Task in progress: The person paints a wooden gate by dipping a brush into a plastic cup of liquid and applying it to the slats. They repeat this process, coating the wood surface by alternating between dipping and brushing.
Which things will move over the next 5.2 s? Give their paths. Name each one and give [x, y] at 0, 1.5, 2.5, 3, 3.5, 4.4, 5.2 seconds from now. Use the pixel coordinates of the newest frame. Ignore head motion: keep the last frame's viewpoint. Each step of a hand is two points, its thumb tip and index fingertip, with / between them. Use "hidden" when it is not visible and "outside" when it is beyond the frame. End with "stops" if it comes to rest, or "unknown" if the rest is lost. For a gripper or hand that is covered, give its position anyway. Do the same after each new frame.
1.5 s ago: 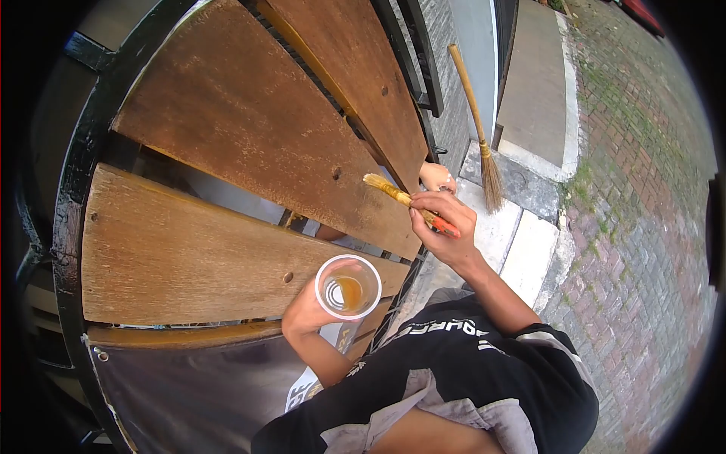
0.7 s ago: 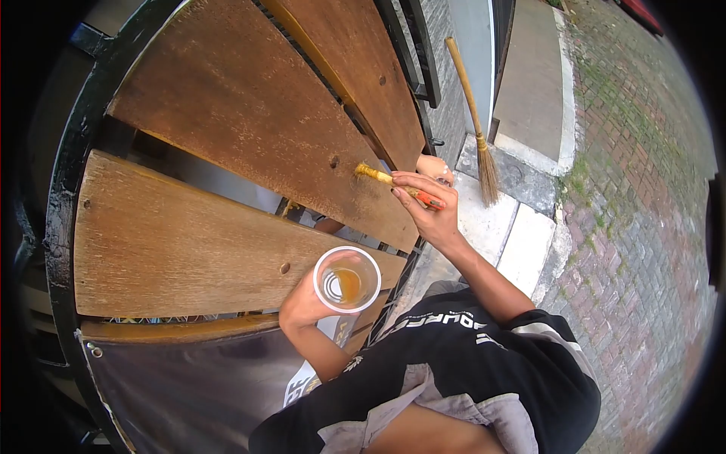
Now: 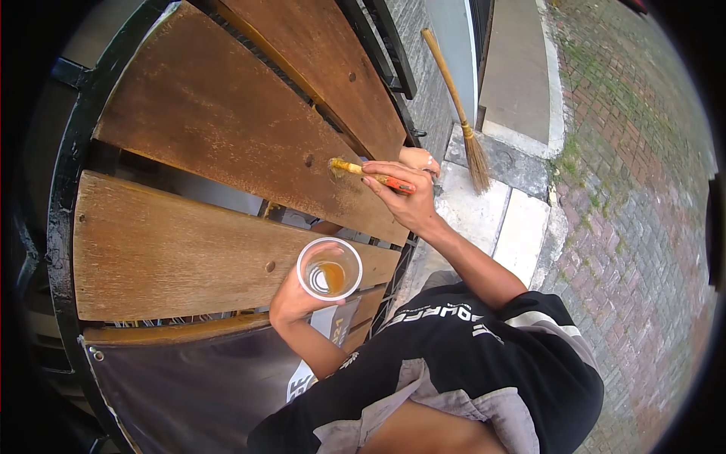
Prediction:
paintbrush with orange-tipped wooden handle: [371, 175] [383, 185] [351, 208] [344, 219] [335, 219] [307, 212] [314, 216]
right hand: [369, 183]/[368, 171] [394, 193]/[393, 186] [357, 215]/[352, 206] [350, 229]/[342, 219] [341, 231]/[334, 221] [316, 228]/[306, 216] [333, 230]/[324, 225]

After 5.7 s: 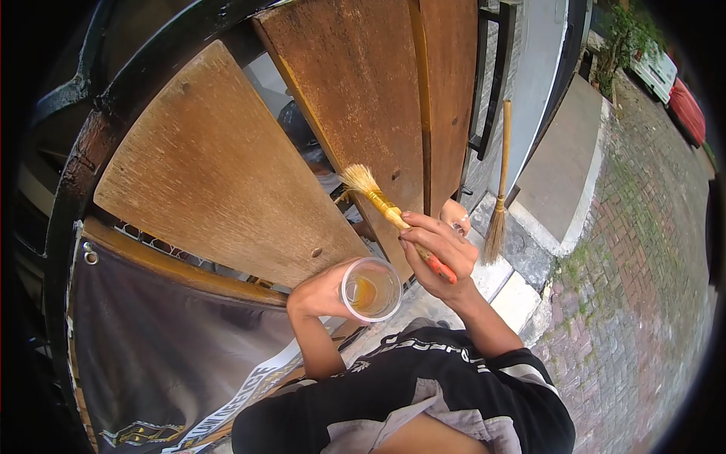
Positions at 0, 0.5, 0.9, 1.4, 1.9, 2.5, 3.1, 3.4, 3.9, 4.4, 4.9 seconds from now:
paintbrush with orange-tipped wooden handle: [397, 220] [404, 233] [409, 225] [398, 205] [397, 175] [406, 223] [415, 262] [415, 254] [417, 249] [411, 271] [413, 254]
right hand: [405, 238]/[409, 231] [409, 249]/[411, 240] [415, 242]/[416, 233] [399, 219]/[403, 209] [397, 200]/[406, 189] [412, 238]/[414, 232] [415, 269]/[415, 264] [414, 259]/[415, 253] [419, 260]/[423, 253] [412, 273]/[412, 270] [412, 256]/[413, 251]

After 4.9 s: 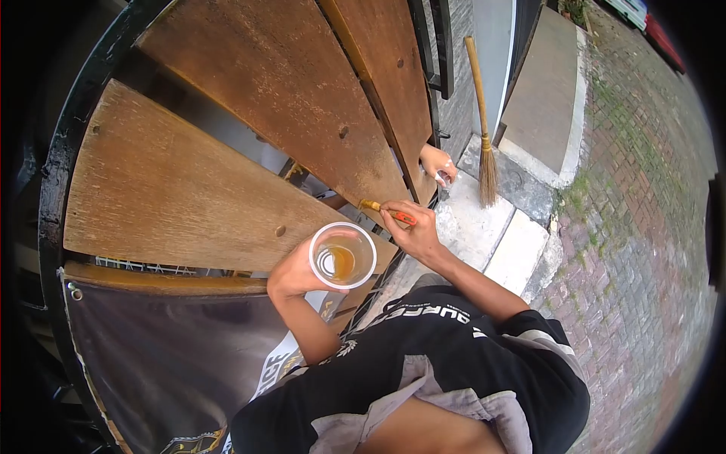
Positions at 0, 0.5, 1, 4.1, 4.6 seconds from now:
paintbrush with orange-tipped wooden handle: [387, 211] [382, 207] [399, 213] [427, 194] [392, 258]
right hand: [386, 214]/[386, 208] [379, 211]/[378, 203] [400, 218]/[399, 212] [433, 188]/[432, 189] [391, 268]/[396, 254]

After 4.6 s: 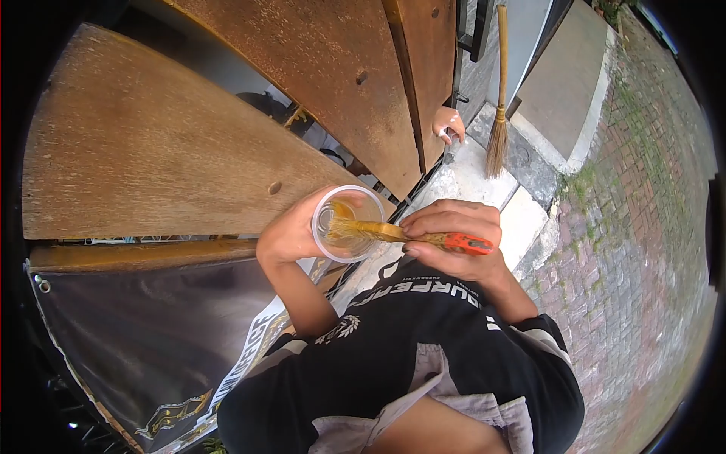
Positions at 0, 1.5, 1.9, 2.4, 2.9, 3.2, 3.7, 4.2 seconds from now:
paintbrush with orange-tipped wooden handle: [408, 235] [374, 236] [376, 235] [395, 227] [409, 214] [410, 216] [407, 204] [411, 196]
right hand: [407, 247]/[414, 232] [365, 233]/[378, 232] [369, 232]/[383, 229] [394, 215]/[403, 218] [426, 193]/[424, 199] [426, 195]/[424, 202] [432, 178]/[423, 188] [440, 167]/[428, 181]

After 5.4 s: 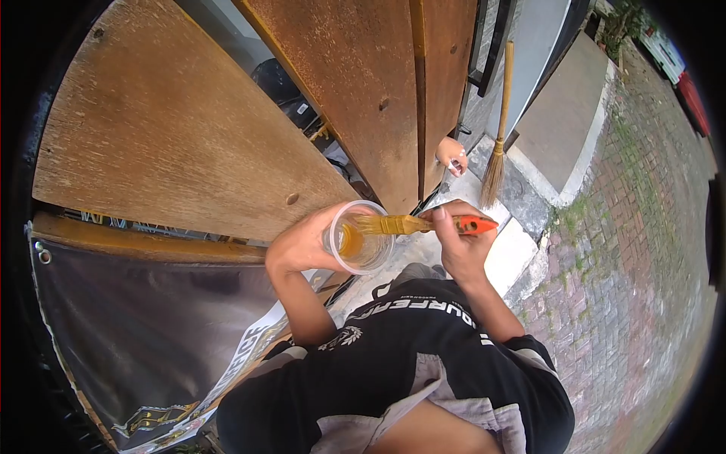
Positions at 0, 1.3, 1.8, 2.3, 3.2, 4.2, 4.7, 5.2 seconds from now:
paintbrush with orange-tipped wooden handle: [422, 225] [423, 188] [432, 188] [416, 193] [421, 187] [424, 184] [419, 187] [438, 175]
right hand: [431, 213]/[432, 215] [423, 193]/[426, 189] [431, 194]/[435, 192] [417, 196]/[420, 192] [421, 194]/[426, 190] [421, 196]/[428, 191] [418, 197]/[423, 192] [437, 181]/[437, 179]

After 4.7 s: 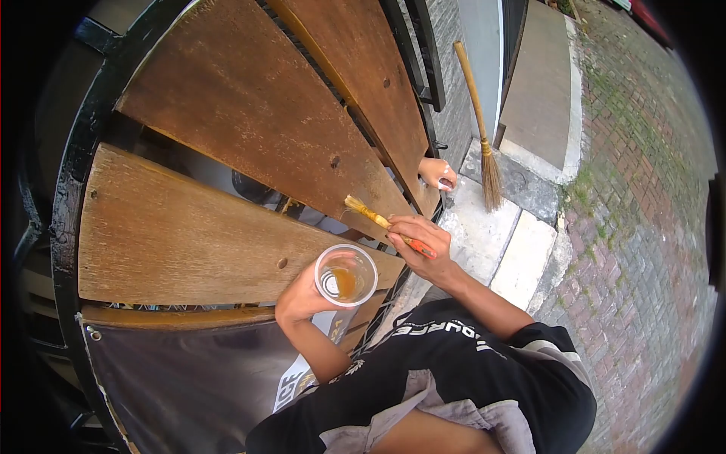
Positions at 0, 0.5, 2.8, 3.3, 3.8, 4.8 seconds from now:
paintbrush with orange-tipped wooden handle: [388, 225] [406, 206] [401, 170] [412, 211] [416, 203] [408, 175]
right hand: [390, 234]/[392, 228] [407, 212]/[407, 210] [407, 180]/[409, 172] [414, 213]/[416, 210] [416, 203]/[417, 199] [414, 184]/[415, 179]

